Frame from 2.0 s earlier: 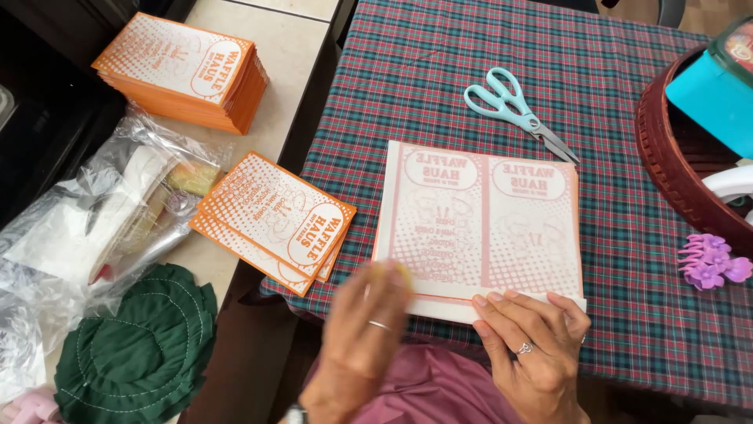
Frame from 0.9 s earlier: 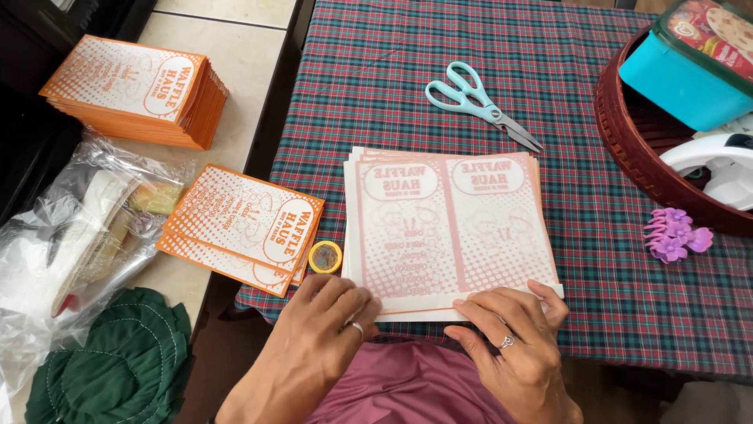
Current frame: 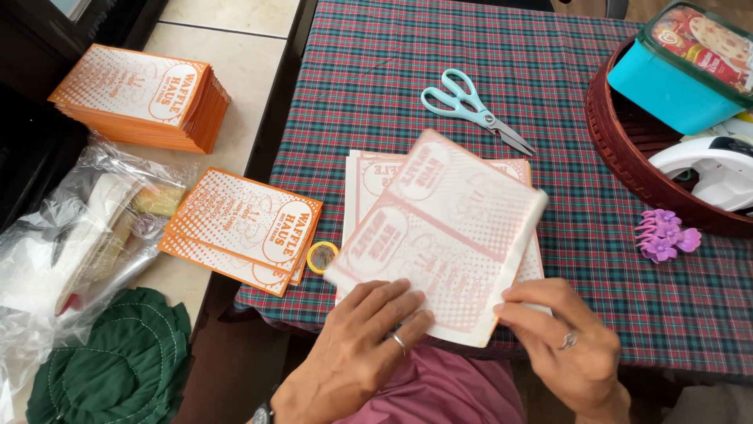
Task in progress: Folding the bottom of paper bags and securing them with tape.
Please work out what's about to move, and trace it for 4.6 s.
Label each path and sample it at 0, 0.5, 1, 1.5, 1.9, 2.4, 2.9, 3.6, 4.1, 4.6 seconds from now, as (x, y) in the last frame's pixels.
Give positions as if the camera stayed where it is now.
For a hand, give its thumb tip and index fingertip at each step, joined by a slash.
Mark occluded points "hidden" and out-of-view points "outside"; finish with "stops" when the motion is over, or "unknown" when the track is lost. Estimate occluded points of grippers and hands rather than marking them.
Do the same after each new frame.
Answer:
orange and white Waffle Haus paper bag sheet: (438, 233) (434, 215) stops
left hand: (415, 330)/(430, 318) (455, 309)/(462, 287) (502, 306)/(478, 300) (503, 290)/(481, 286) (500, 289)/(477, 286) (501, 291)/(479, 286) (456, 308)/(442, 283) (382, 286)/(367, 293) (381, 284)/(362, 294) (389, 313)/(403, 289)
right hand: (504, 320)/(498, 311) (514, 313)/(519, 302) (515, 306)/(515, 302) (526, 300)/(527, 298) (522, 297)/(527, 298) (528, 297)/(540, 292) (508, 327)/(501, 312) (464, 328)/(468, 301) (469, 318)/(466, 301) (475, 320)/(472, 300)

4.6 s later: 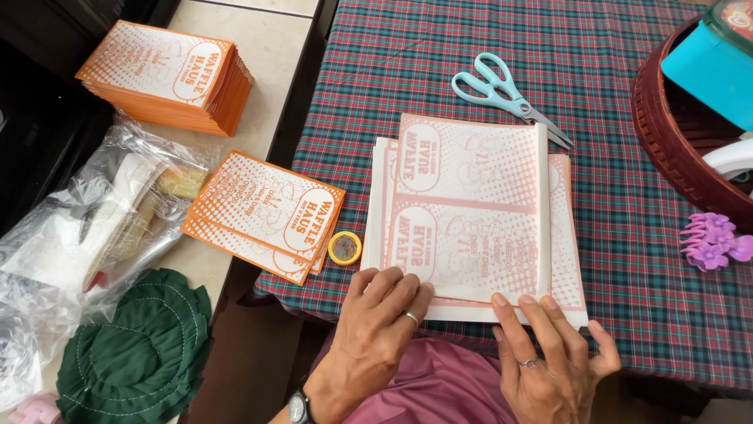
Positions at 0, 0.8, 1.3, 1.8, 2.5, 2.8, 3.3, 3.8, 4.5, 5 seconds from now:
small round yellow cap: (344, 247) (344, 247) (450, 284) (437, 279) (443, 276) (454, 286) (475, 305) (500, 328) (586, 332) (643, 308)
left hand: (413, 310)/(428, 286) (325, 260)/(334, 221) (451, 327)/(464, 300) (428, 317)/(451, 284) (438, 309)/(448, 275) (400, 300)/(407, 268) (339, 264)/(329, 240) (504, 348)/(473, 301) (480, 322)/(468, 293) (511, 343)/(522, 321)
right hand: (500, 321)/(499, 300) (503, 317)/(488, 303) (503, 328)/(487, 302) (502, 323)/(487, 303) (559, 337)/(548, 309) (549, 336)/(546, 309) (549, 337)/(545, 312) (508, 354)/(508, 308) (553, 317)/(592, 316) (627, 306)/(640, 301)

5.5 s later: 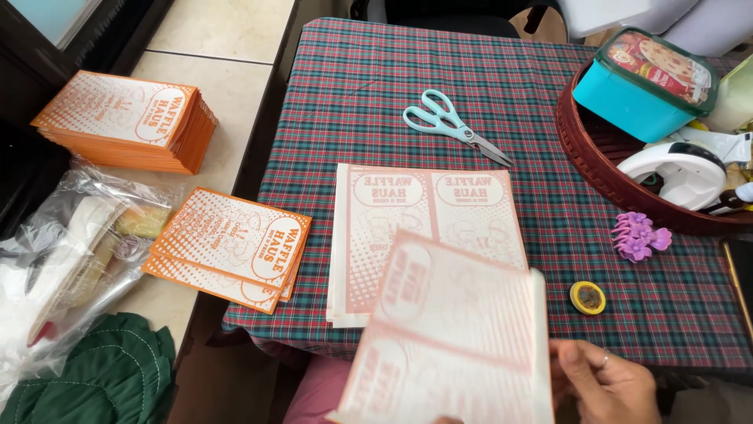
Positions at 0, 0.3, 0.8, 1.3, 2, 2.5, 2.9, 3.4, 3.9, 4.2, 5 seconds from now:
orange and white Waffle Haus paper bag sheet: (453, 344) (443, 366) (445, 392) (433, 382) (438, 385) (438, 386) (441, 388) (510, 316) (431, 236) stops
left hand: (491, 403)/(495, 418) (495, 392)/(499, 389) (466, 357)/(473, 331) (437, 340)/(436, 340) (438, 349)/(437, 344) (438, 352)/(435, 351) (437, 353)/(437, 356) (546, 390)/(568, 385) (395, 308)/(403, 299) (402, 311)/(403, 300) (400, 300)/(402, 303)
right hand: (565, 344)/(543, 343) (518, 367)/(529, 348) (484, 388)/(482, 364) (504, 423)/(489, 415) (505, 416)/(503, 409) (504, 414)/(499, 406) (489, 393)/(508, 362) (620, 404)/(643, 356) (483, 304)/(467, 301) (479, 304)/(464, 296) (475, 306)/(466, 297)

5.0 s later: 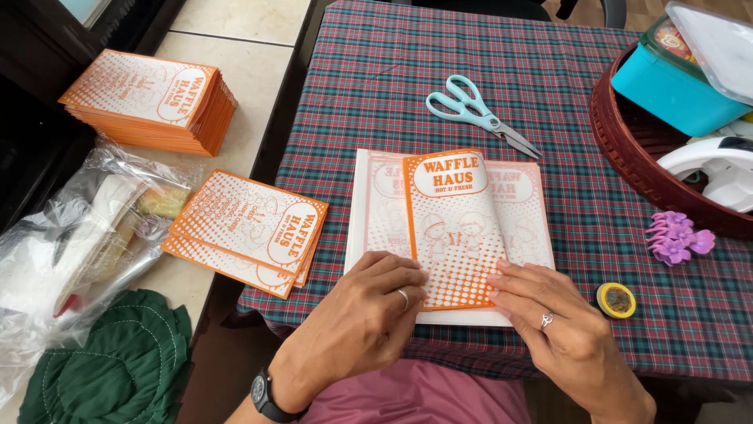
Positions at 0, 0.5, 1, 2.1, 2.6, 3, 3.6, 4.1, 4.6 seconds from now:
orange and white Waffle Haus paper bag sheet: (455, 231) (454, 231) (455, 231) (453, 230) (456, 236) (448, 232) (453, 234) (455, 239) (283, 215)
small round yellow cap: (615, 300) (615, 300) (616, 301) (511, 286) (489, 171) (474, 255) (505, 296) (629, 294) (627, 294)
left hand: (423, 299)/(425, 301) (435, 297)/(436, 289) (428, 304)/(437, 270) (419, 300)/(467, 294) (419, 304)/(465, 295) (428, 302)/(430, 244) (424, 301)/(443, 292) (454, 336)/(451, 304) (137, 219)/(118, 203)
right hand: (501, 309)/(491, 298) (505, 302)/(491, 289) (590, 302)/(602, 289) (489, 303)/(499, 286) (469, 182)/(476, 169) (456, 265)/(467, 254) (486, 318)/(488, 297) (614, 288)/(619, 286) (607, 289)/(616, 286)

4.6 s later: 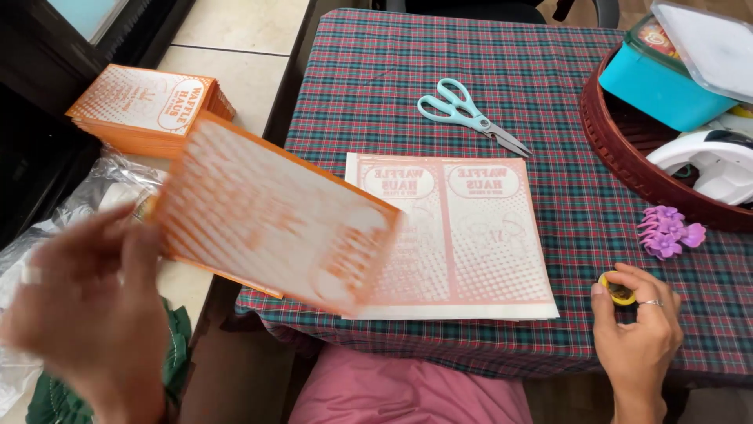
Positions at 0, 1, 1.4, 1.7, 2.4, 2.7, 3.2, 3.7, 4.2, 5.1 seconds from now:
orange and white Waffle Haus paper bag sheet: (277, 214) (245, 221) stops
left hand: (136, 220)/(117, 204) (358, 313)/(343, 272) (356, 310)/(344, 274) (359, 309)/(352, 282) (386, 310)/(341, 245) (382, 316)/(338, 246) (367, 312)/(351, 279) (370, 307)/(353, 288) (367, 311)/(352, 286) (372, 305)/(350, 292)
right hand: (601, 283)/(609, 280) (537, 323)/(552, 303) (536, 317)/(550, 301) (533, 316)/(548, 299) (427, 197)/(446, 138) (436, 202)/(454, 138) (531, 328)/(543, 294) (528, 319)/(535, 293) stops

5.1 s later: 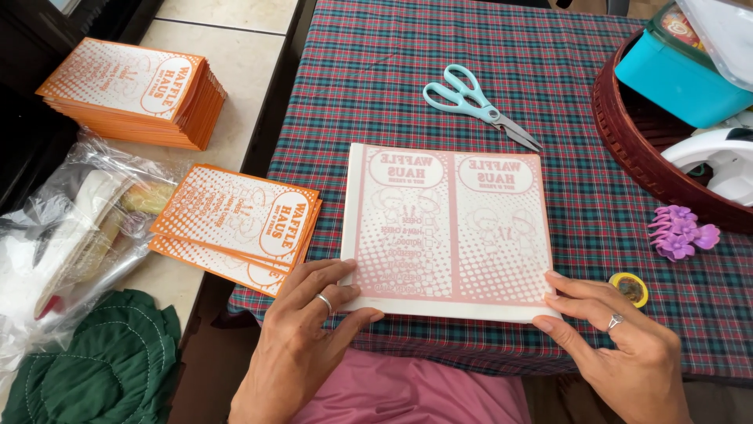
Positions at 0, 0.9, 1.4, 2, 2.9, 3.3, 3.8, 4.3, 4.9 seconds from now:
right hand: (540, 321)/(547, 301) (527, 321)/(537, 290) (481, 328)/(491, 299) (463, 315)/(466, 297) (462, 313)/(466, 297) (459, 312)/(467, 297) (461, 311)/(465, 295) (460, 303)/(464, 294) (472, 294)/(473, 286)

